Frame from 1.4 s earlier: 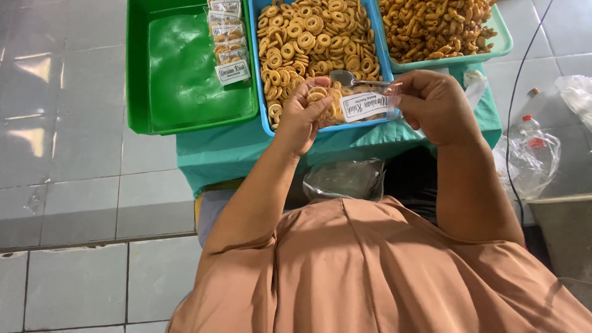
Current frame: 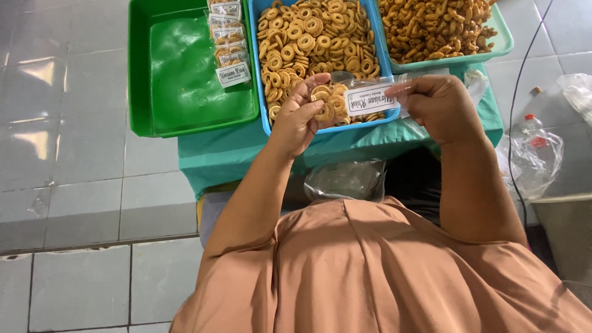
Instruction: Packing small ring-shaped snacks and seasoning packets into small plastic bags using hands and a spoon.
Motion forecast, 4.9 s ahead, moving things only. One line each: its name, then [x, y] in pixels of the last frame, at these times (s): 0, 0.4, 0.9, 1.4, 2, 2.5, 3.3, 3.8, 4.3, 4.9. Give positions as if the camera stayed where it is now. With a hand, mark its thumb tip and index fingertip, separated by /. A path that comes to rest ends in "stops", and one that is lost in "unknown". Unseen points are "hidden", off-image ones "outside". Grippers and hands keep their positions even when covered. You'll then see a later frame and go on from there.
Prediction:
left hand: [322, 100]/[327, 74] [332, 104]/[322, 81] [333, 104]/[319, 82] [331, 102]/[322, 86] [316, 89]/[326, 81] [328, 111]/[334, 73] [331, 110]/[333, 79] [325, 100]/[326, 74] [322, 96]/[330, 75] [323, 117]/[334, 79]
right hand: [407, 104]/[396, 96] [401, 105]/[396, 98] [396, 108]/[394, 96] [394, 105]/[391, 97] [382, 115]/[376, 110] [406, 114]/[385, 101] [407, 116]/[388, 102] [399, 112]/[390, 98] [396, 121]/[382, 107] [410, 129]/[384, 123]

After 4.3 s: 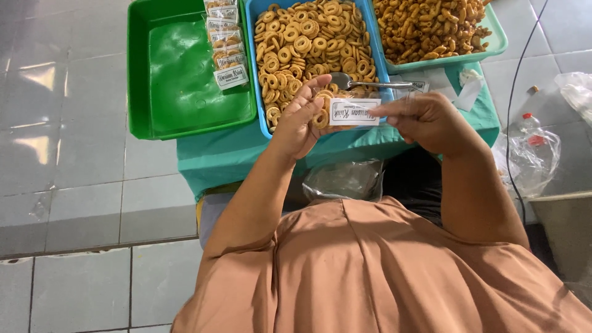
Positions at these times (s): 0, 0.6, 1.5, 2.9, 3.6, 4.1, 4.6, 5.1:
labelled clear bag of ring snacks: [356, 109] [357, 109] [354, 113] [353, 107] [352, 113] [350, 122] [351, 131] [351, 142]
left hand: [319, 97]/[327, 76] [321, 117]/[331, 80] [320, 118]/[333, 82] [332, 110]/[346, 86] [347, 117]/[349, 97] [338, 107]/[352, 104] [346, 119]/[355, 110] [335, 123]/[347, 122]
right hand: [393, 121]/[378, 107] [408, 128]/[381, 123] [407, 135]/[373, 126] [371, 103]/[371, 102] [378, 104]/[385, 70] [365, 110]/[365, 101] [366, 112]/[363, 107] [367, 118]/[364, 127]

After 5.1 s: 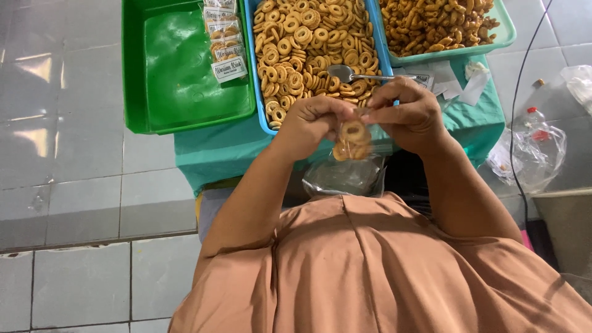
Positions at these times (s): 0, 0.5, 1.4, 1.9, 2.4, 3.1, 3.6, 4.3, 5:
labelled clear bag of ring snacks: [352, 137] [361, 107] [345, 118] [343, 116] [338, 125] [235, 78] [238, 80] [236, 80] [234, 77]
left hand: [336, 117]/[348, 116] [334, 114]/[342, 106] [344, 123]/[342, 110] [340, 117]/[332, 114] [343, 129]/[334, 96] [220, 85]/[226, 78] [226, 74]/[236, 60] [218, 83]/[217, 64] [233, 85]/[216, 68]
right hand: [369, 113]/[365, 122] [366, 112]/[369, 106] [352, 120]/[351, 83] [351, 121]/[351, 87] [349, 127]/[346, 103] [358, 118]/[356, 92] [356, 122]/[351, 104] [383, 106]/[379, 91] [434, 93]/[437, 92]

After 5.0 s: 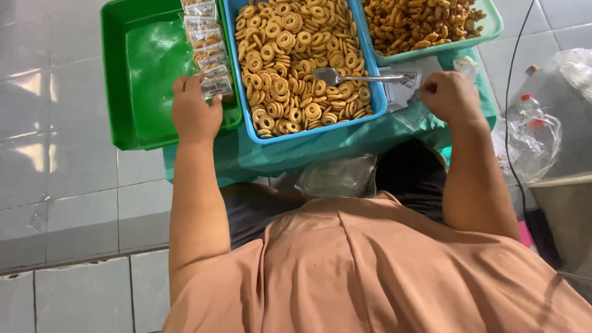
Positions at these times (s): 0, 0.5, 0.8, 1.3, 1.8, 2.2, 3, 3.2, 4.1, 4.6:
small clear plastic bag: [413, 111] [415, 105] [434, 90] [338, 120] [337, 131] [349, 97] [338, 103] [327, 106] [279, 65] [272, 63]
metal spoon: [361, 78] [361, 78] [361, 78] [361, 78] [361, 78] [361, 78] [361, 78] [361, 78] [344, 73] [344, 72]
left hand: [218, 96]/[200, 80] [275, 110]/[270, 92] [305, 122]/[305, 107] [339, 118]/[344, 96] [346, 128]/[345, 122] [346, 116]/[340, 92] [334, 125]/[329, 108] [326, 114]/[329, 110] [282, 87]/[283, 87] [280, 85]/[282, 87]
right hand: [421, 93]/[424, 92] [429, 108]/[428, 104] [453, 90]/[455, 86] [347, 117]/[338, 113] [352, 108]/[351, 102] [366, 95]/[365, 87] [358, 95]/[354, 88] [360, 91]/[356, 85] [372, 63]/[365, 64] [373, 49]/[368, 55]

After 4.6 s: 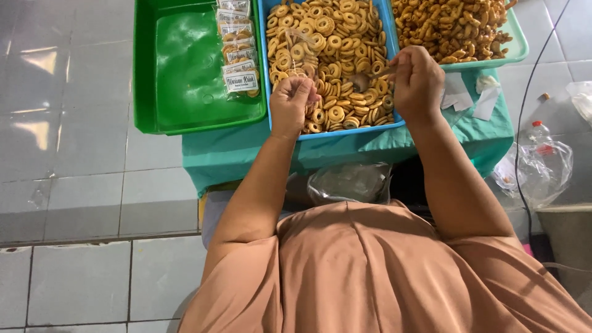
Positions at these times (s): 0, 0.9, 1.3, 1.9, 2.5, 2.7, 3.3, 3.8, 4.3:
small clear plastic bag: [301, 60] [312, 65] [327, 75] [336, 80] [335, 74] [321, 65] [330, 67] [337, 69] [333, 73]
metal spoon: [381, 73] [373, 75] [407, 55] [397, 37] [371, 31] [421, 14] [397, 63] [382, 74] [397, 65]
left hand: [307, 83]/[308, 85] [309, 85]/[314, 88] [320, 91]/[320, 96] [329, 95]/[330, 100] [322, 77]/[333, 80] [308, 74]/[323, 76] [321, 87]/[329, 88] [326, 90]/[331, 89] [323, 90]/[328, 93]
right hand: [404, 55]/[398, 61] [413, 58]/[402, 61] [461, 33]/[446, 34] outside/[427, 3] outside outside [423, 38]/[420, 43] [420, 54]/[409, 55] [434, 32]/[428, 36]

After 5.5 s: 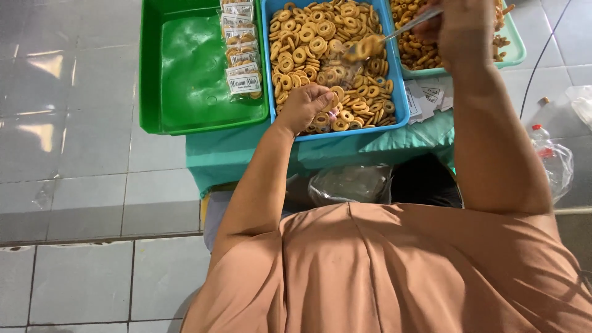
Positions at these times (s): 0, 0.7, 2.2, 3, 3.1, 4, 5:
small clear plastic bag: [336, 79] [336, 76] [301, 64] [338, 70] [340, 73] [340, 78] [341, 80]
metal spoon: [398, 31] [381, 37] [434, 31] [413, 62] [427, 52] [363, 64] [394, 39]
left hand: [331, 97]/[333, 99] [333, 98]/[332, 99] [311, 88]/[315, 64] [327, 98]/[327, 87] [329, 102]/[330, 90] [329, 105]/[332, 84] [330, 103]/[338, 86]
right hand: outside outside/[414, 8] [480, 18]/[461, 27] [465, 40]/[453, 43] [486, 28]/[470, 31] [398, 31]/[389, 39] [460, 10]/[441, 19]

